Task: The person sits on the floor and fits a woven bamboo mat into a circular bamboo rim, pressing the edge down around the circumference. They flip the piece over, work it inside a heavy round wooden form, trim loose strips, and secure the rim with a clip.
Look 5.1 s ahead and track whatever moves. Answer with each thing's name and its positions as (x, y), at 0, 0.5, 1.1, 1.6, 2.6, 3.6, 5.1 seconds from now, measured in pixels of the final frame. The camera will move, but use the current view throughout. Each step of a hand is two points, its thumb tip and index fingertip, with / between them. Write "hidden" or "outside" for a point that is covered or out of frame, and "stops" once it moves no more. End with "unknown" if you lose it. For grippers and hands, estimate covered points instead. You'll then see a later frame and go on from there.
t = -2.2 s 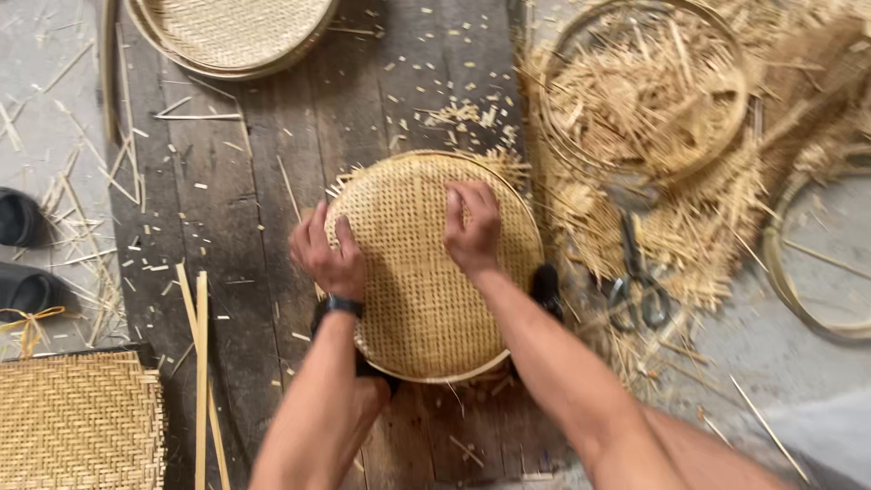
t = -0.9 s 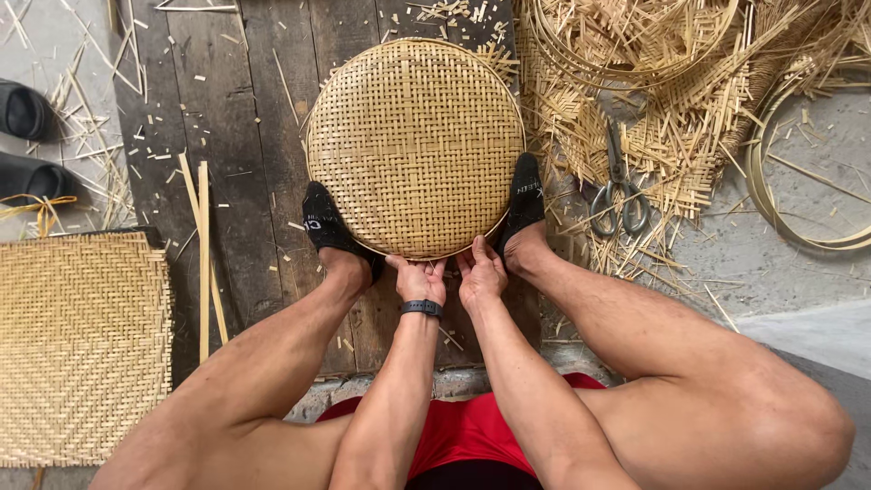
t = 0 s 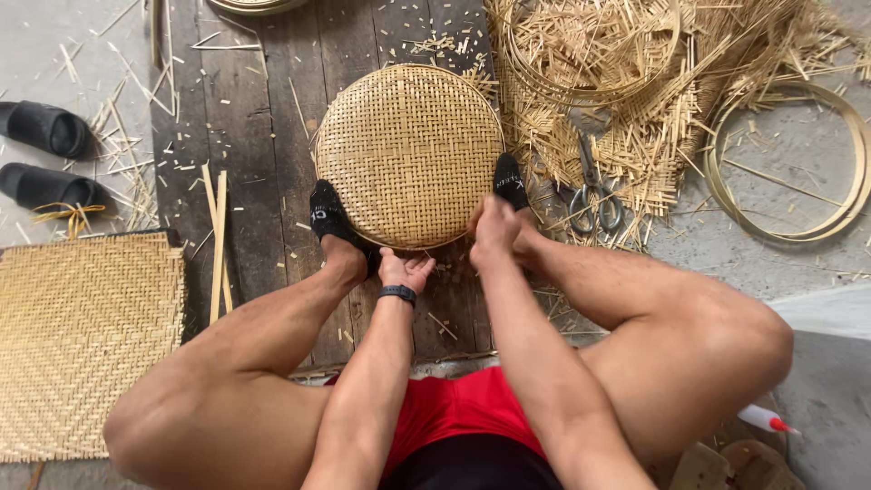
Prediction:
round woven bamboo basket: (408, 155) (409, 161) (398, 198) (402, 183) (436, 201) (429, 195) (432, 194)
large metal scissors: (592, 188) (592, 188) (592, 188) (592, 188) (592, 188) (595, 201) (545, 183)
small purple clip: hidden hidden (621, 241) (626, 260) stops
left hand: (380, 240)/(411, 246) (320, 214)/(320, 214) (291, 172)/(310, 186) (289, 170)/(311, 171) (365, 196)/(349, 200) (413, 221)/(370, 176) (410, 207)/(387, 155)
right hand: (483, 193)/(479, 200) (571, 124)/(590, 138) (601, 236)/(621, 229) (523, 140)/(506, 170) (492, 178)/(527, 184) (581, 240)/(584, 241) (553, 197)/(563, 202)

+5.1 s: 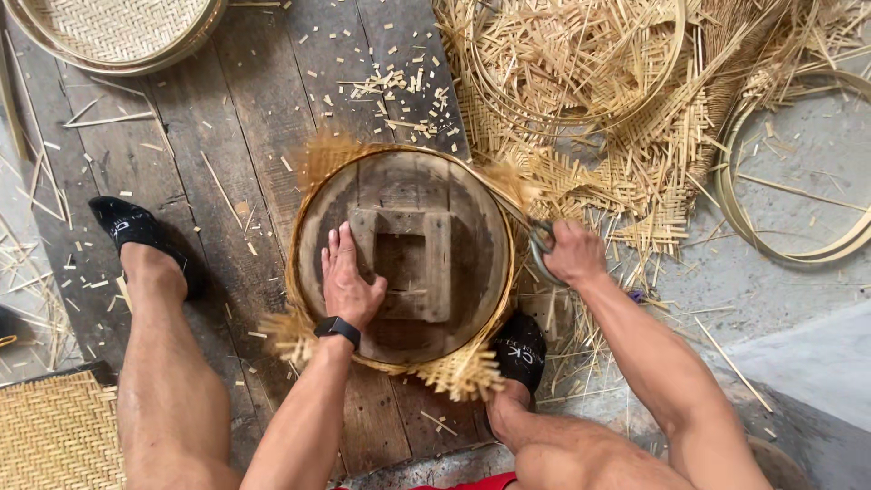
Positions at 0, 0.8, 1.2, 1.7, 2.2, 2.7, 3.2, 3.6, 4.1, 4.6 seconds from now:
large metal scissors: (533, 229) (503, 204) (524, 215) (526, 239) (506, 200) (511, 218) (494, 197) (468, 174) (502, 203) (473, 182)
left hand: (379, 276)/(341, 224) (373, 279)/(349, 211) (405, 287)/(323, 301) (378, 278)/(312, 250) (380, 278)/(315, 248) (374, 274)/(327, 222) (371, 276)/(324, 223) (369, 281)/(324, 224) (382, 278)/(308, 295) (386, 291)/(317, 299)
right hand: (543, 235)/(555, 237) (534, 202)/(536, 198) (522, 224)/(545, 202) (529, 245)/(547, 228) (505, 200)/(525, 190) (517, 224)/(536, 209) (527, 183)/(526, 184) (507, 147)/(504, 152) (554, 209)/(545, 198) (505, 190)/(501, 164)

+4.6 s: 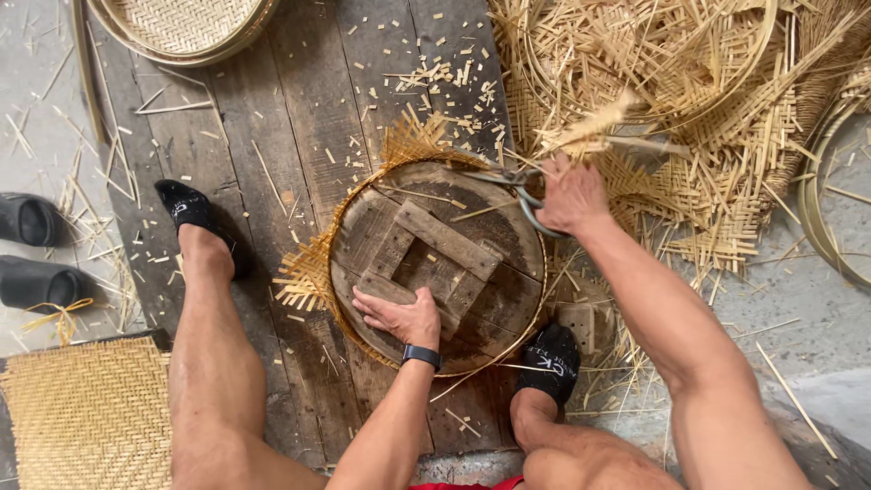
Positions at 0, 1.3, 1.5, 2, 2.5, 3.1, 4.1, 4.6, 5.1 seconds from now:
large metal scissors: (519, 182) (562, 220) (530, 203) (518, 184) (540, 204) (527, 192) (541, 204) (537, 205) (525, 197)
left hand: (421, 288)/(353, 291) (409, 279)/(366, 223) (411, 279)/(367, 223) (410, 278)/(366, 218) (418, 283)/(347, 291) (412, 289)/(347, 270) (404, 283)/(360, 237) (403, 280)/(370, 226) (399, 277)/(376, 216)
right hand: (553, 192)/(550, 164) (574, 221)/(590, 216) (548, 214)/(572, 202) (523, 182)/(547, 178) (575, 222)/(575, 205) (550, 180)/(557, 181) (553, 207)/(569, 201) (564, 195)/(566, 189) (551, 206)/(558, 192)

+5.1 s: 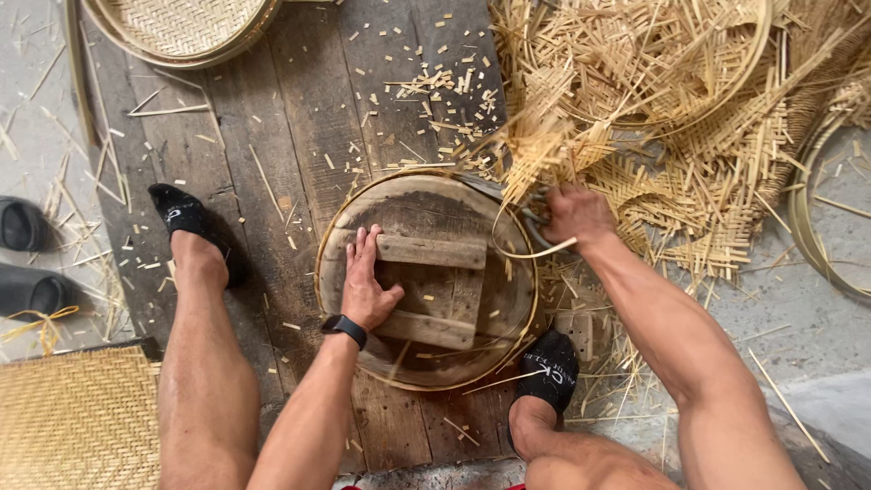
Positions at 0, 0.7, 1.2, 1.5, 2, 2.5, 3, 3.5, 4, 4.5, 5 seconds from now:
round woven bamboo basket: (426, 278) (426, 291) (427, 290) (427, 292) (424, 294) (419, 300) (423, 293) (427, 282) (433, 241) (428, 238) (432, 233)
round wooden form: (426, 280) (427, 293) (428, 291) (427, 292) (434, 295) (435, 299) (427, 292) (424, 284) (425, 246) stops
large metal scissors: (523, 204) (554, 220) (513, 196) (650, 187) (643, 225) stops
left hand: (398, 284)/(375, 223) (400, 286)/(408, 225) (404, 289)/(407, 225) (405, 285)/(406, 224) (435, 196)/(434, 184) (468, 209)/(463, 202) (360, 214)/(349, 210) (328, 264)/(332, 268) (337, 269)/(319, 267) (402, 349)/(390, 349) (392, 334)/(383, 333)
right hand: (548, 213)/(555, 200) (557, 218)/(577, 223) (535, 197)/(546, 202) (627, 186)/(628, 210) (546, 285)/(554, 276) (517, 296)/(520, 296) (514, 315)/(518, 312) (521, 305)/(524, 300) (531, 251)/(542, 235) (530, 294)/(536, 290) (527, 288)/(543, 270)

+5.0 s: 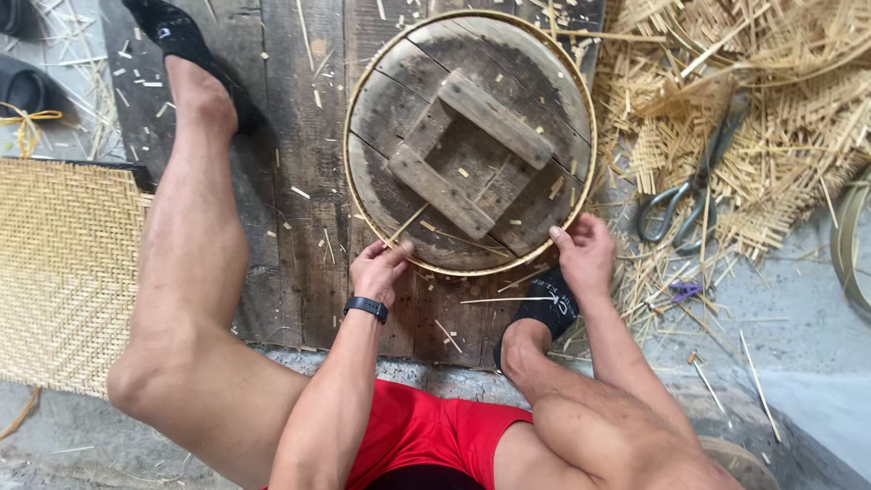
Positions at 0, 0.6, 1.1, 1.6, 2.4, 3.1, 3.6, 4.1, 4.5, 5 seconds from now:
round woven bamboo basket: (470, 143) (469, 160) (447, 166) (455, 171) (452, 168) (460, 153) stops
round wooden form: (470, 146) (477, 169) (855, 305) outside (837, 374) stops
thin bamboo hoop: hidden hidden hidden hidden outside outside outside (518, 114) (500, 137) (478, 176)
left hand: (398, 240)/(389, 237) (352, 244)/(362, 230) (355, 237)/(354, 227) (353, 240)/(341, 226) (375, 263)/(376, 259) (417, 257)/(417, 248) (429, 255)/(428, 255) (339, 177)/(338, 178) (282, 186)/(288, 189) (348, 199)/(346, 191)
right hand: (554, 228)/(575, 213) (429, 227)/(435, 172) (699, 306)/(711, 236) (833, 414)/(841, 377) (645, 80)/(654, 66) unknown

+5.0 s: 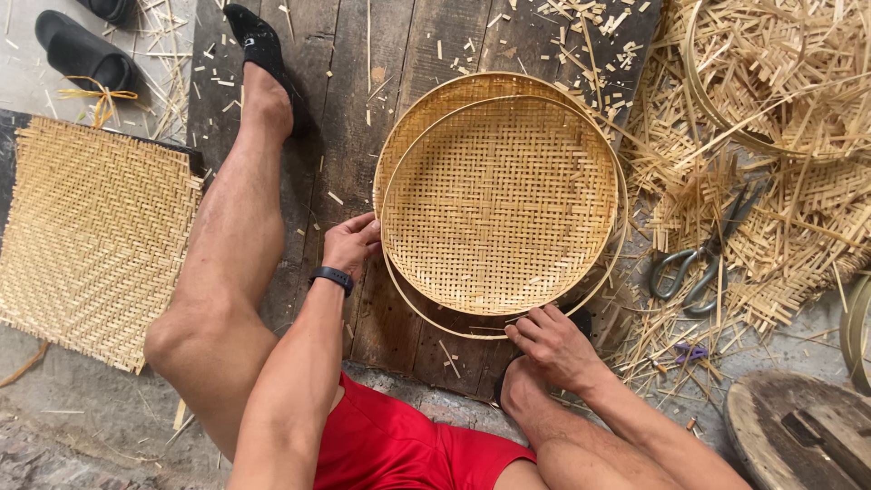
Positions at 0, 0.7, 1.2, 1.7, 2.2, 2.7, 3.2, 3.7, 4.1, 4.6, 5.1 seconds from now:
round woven bamboo basket: (495, 193) (492, 200) (490, 222) (501, 219) (503, 217) (504, 218) (505, 210) (495, 194) (495, 183) (498, 188) (501, 175)
small purple clip: (690, 353) (690, 353) (710, 370) (727, 385) (691, 258) (552, 111) (517, 82) (517, 70) (510, 72) (476, 84) (443, 96)
thin bamboo hoop: (504, 218) (503, 223) (492, 231) (502, 227) (504, 221) (504, 224) (506, 218) (493, 198) (495, 186) (496, 190) (501, 177)
left hand: (378, 220)/(377, 212) (378, 242)/(376, 230) (452, 139)/(451, 88) (477, 109)/(487, 85) (486, 98)/(503, 89) (478, 107)/(510, 91) (489, 77)/(511, 66) (412, 313)/(414, 274) (423, 287)/(415, 275) (433, 290)/(415, 277) (433, 287)/(441, 265)
right hand: (529, 354)/(512, 328) (538, 361)/(518, 333) (688, 346)/(701, 366) (709, 369)/(733, 381) (682, 266)/(692, 232) (541, 121)/(553, 96) (518, 134)/(532, 91) (513, 320)/(515, 313) (521, 311)/(519, 303) (521, 304)/(523, 301) (514, 304)/(497, 295)

